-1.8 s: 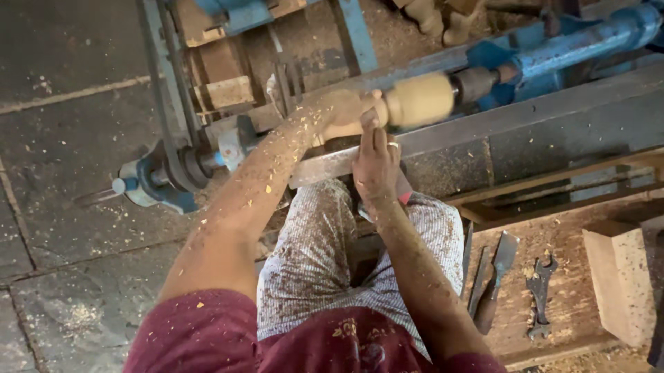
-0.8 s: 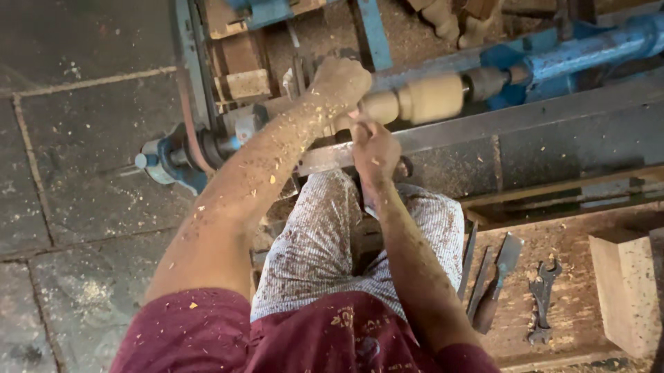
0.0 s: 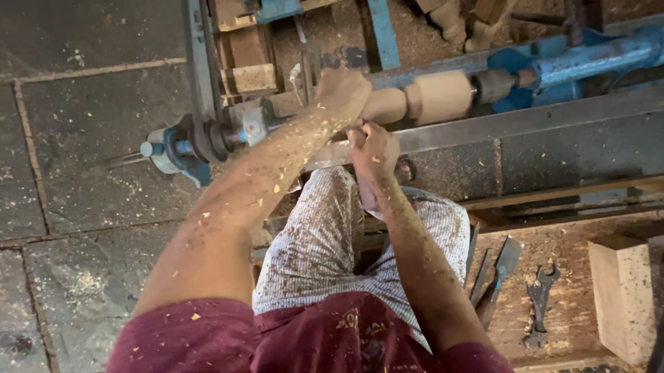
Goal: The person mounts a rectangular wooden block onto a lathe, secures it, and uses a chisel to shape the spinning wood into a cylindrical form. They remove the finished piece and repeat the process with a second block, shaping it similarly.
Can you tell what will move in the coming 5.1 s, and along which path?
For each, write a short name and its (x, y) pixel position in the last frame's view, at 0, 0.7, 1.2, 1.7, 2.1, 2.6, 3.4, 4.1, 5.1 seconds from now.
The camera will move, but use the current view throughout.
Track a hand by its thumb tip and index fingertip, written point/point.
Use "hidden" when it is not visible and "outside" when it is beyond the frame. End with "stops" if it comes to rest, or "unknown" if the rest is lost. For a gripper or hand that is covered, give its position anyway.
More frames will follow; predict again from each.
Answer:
turned wooden leg: (403, 104) (403, 104) (403, 104) (403, 104) (403, 104) (403, 104) (403, 104) (376, 112) (381, 84)
red sandpaper strip: (364, 181) (351, 171) (341, 170) (400, 168) (485, 293) (486, 294) hidden hidden (568, 230)
wide chisel with wooden handle: (499, 278) (499, 278) (499, 278) (499, 278) (499, 278) (499, 278) (580, 258) (559, 277) hidden
dark metal wrenches: (539, 306) (539, 306) (539, 306) (539, 306) (539, 306) (539, 306) (597, 275) (572, 276) hidden
narrow metal chisel: (480, 278) (480, 278) (480, 278) (480, 278) (480, 278) (480, 278) (570, 259) hidden hidden
long thin metal chisel: (472, 254) (472, 254) (472, 254) (472, 254) (472, 254) (472, 254) (566, 254) hidden hidden
metal locking lever: (539, 19) (539, 19) (539, 19) (539, 19) (539, 19) (539, 19) (539, 19) (539, 19) outside
left hand: (357, 104)/(353, 99) (332, 117)/(334, 98) (334, 112)/(337, 93) (356, 112)/(350, 68) (263, 182)/(287, 199) (252, 171)/(284, 166) (243, 193)/(237, 186) (379, 91)/(360, 111) (398, 99)/(391, 67)
right hand: (350, 129)/(358, 133) (336, 119)/(346, 126) (339, 120)/(353, 130) (424, 127)/(414, 137) (492, 268)/(493, 283) (460, 291)/(476, 284) (559, 287)/(587, 275) (503, 217)/(510, 216) (520, 42)/(532, 38)

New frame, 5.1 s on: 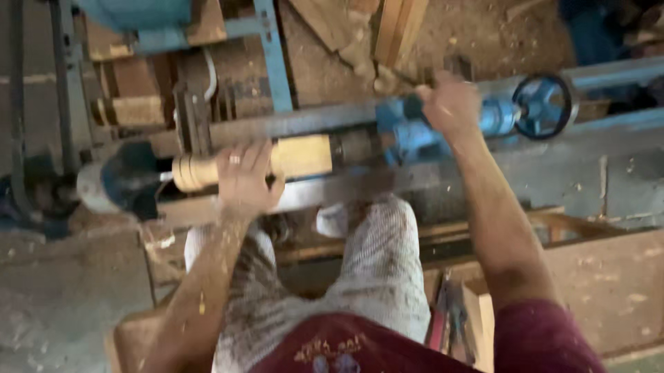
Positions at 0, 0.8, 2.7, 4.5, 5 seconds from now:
turned wooden leg: (254, 163) (261, 158) (267, 168) (282, 148) (277, 157)
blue and black handwheel: (544, 107) (554, 105) (534, 129) (537, 117) (530, 125)
metal locking lever: (415, 83) (408, 98) stops
left hand: (281, 172)/(269, 140) (295, 171)/(275, 135) (286, 208)/(272, 171) (292, 197)/(275, 163) (288, 196)/(270, 161)
right hand: (420, 97)/(434, 92) (580, 108)/(602, 93) (523, 77)/(533, 65) (549, 104)/(547, 107) (533, 76)/(529, 92)

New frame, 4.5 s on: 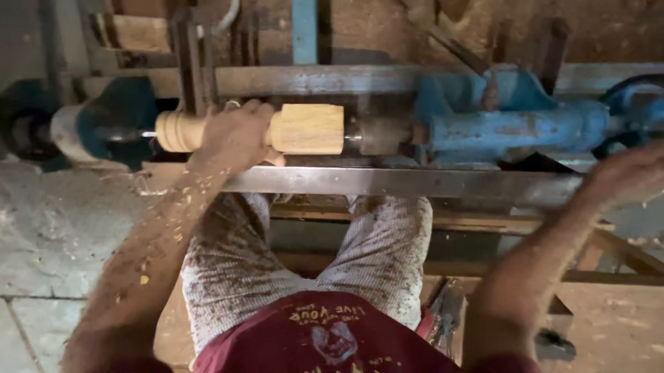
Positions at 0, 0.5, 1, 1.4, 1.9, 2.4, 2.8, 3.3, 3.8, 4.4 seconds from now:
turned wooden leg: (252, 130) (244, 139) (221, 94) (364, 358) outside outside outside outside outside outside
rectangular wooden block: (473, 332) (473, 332) (473, 332) (473, 332) (473, 332) (473, 332) (473, 332) (473, 332) (437, 340) (481, 363)
blue and black handwheel: (638, 119) (622, 133) (632, 142) (638, 164) outside stops
left hand: (278, 169)/(265, 121) (276, 164)/(262, 116) (257, 82)/(227, 52) (377, 240)/(373, 178) (452, 343)/(483, 314) outside (375, 326)/(379, 282) (247, 243)/(245, 226) (262, 269)/(257, 242) (249, 278)/(244, 250)
right hand: outside/(660, 106) outside/(646, 81) (657, 122)/outside (650, 130)/outside outside/(403, 338) outside outside/(458, 358) outside (438, 348)/(463, 346) (466, 370)/outside

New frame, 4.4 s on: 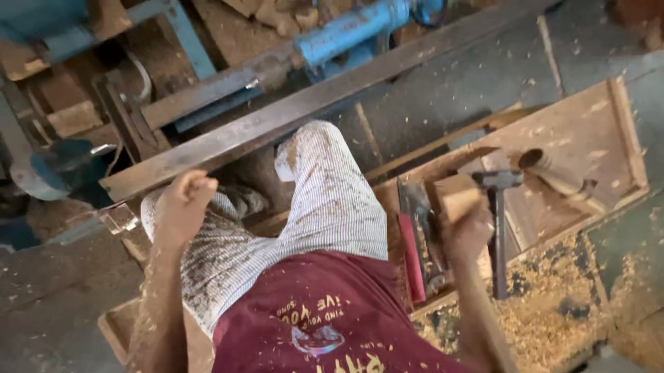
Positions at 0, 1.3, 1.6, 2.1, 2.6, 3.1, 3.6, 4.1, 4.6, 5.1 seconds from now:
rectangular wooden block: (459, 207) (285, 128) (273, 114) (261, 152) (229, 170) (209, 161) (191, 73) (212, 104) (205, 108) (202, 103)
left hand: (212, 179)/(202, 170) (204, 187)/(240, 174) (240, 186)/(201, 160) (215, 215)/(196, 213) (110, 248)/(76, 213) (160, 219)/(101, 165) (22, 156)/outside (19, 182)/outside (15, 190)/outside (122, 160)/(106, 161)
right hand: (440, 203)/(478, 186) (276, 165)/(278, 133) (265, 181)/(284, 130) (261, 205)/(273, 154) (227, 192)/(213, 148) (227, 166)/(195, 112) (195, 98)/(156, 50) (218, 127)/(199, 89) (208, 126)/(189, 98) (206, 124)/(180, 93)

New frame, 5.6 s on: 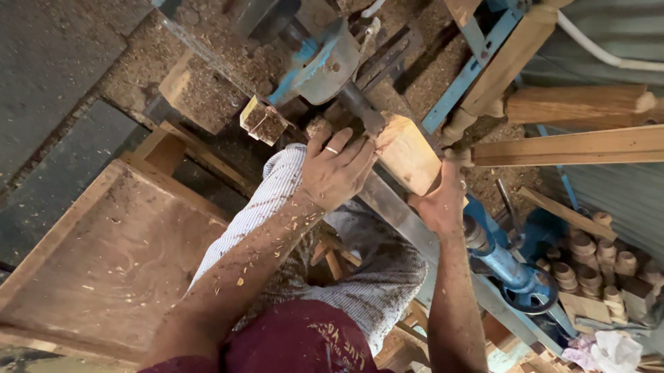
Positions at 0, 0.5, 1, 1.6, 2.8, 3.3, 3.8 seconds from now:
rectangular wooden block: (413, 159) (413, 168) (399, 153) (410, 159) (420, 156) (427, 160) (427, 157)
blue and black handwheel: (530, 289) (530, 289) (530, 289) (530, 289) (489, 247) hidden hidden
left hand: (372, 157)/(371, 139) (373, 160)/(372, 145) (412, 249)/(434, 231) (432, 207)/(453, 176) (431, 197)/(448, 171) (439, 197)/(458, 174) (437, 199)/(456, 177)
right hand: (412, 196)/(436, 166) (408, 199)/(435, 170) (403, 155)/(412, 144) (431, 177)/(450, 144) (502, 246)/(502, 246) unknown

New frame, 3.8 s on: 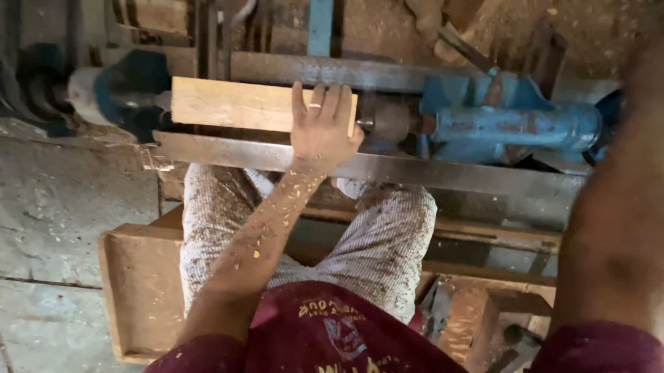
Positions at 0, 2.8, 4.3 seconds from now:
blue and black handwheel: hidden (561, 124) (606, 132)
left hand: (354, 127)/(344, 90) (344, 128)/(326, 92) (356, 127)/(337, 92)

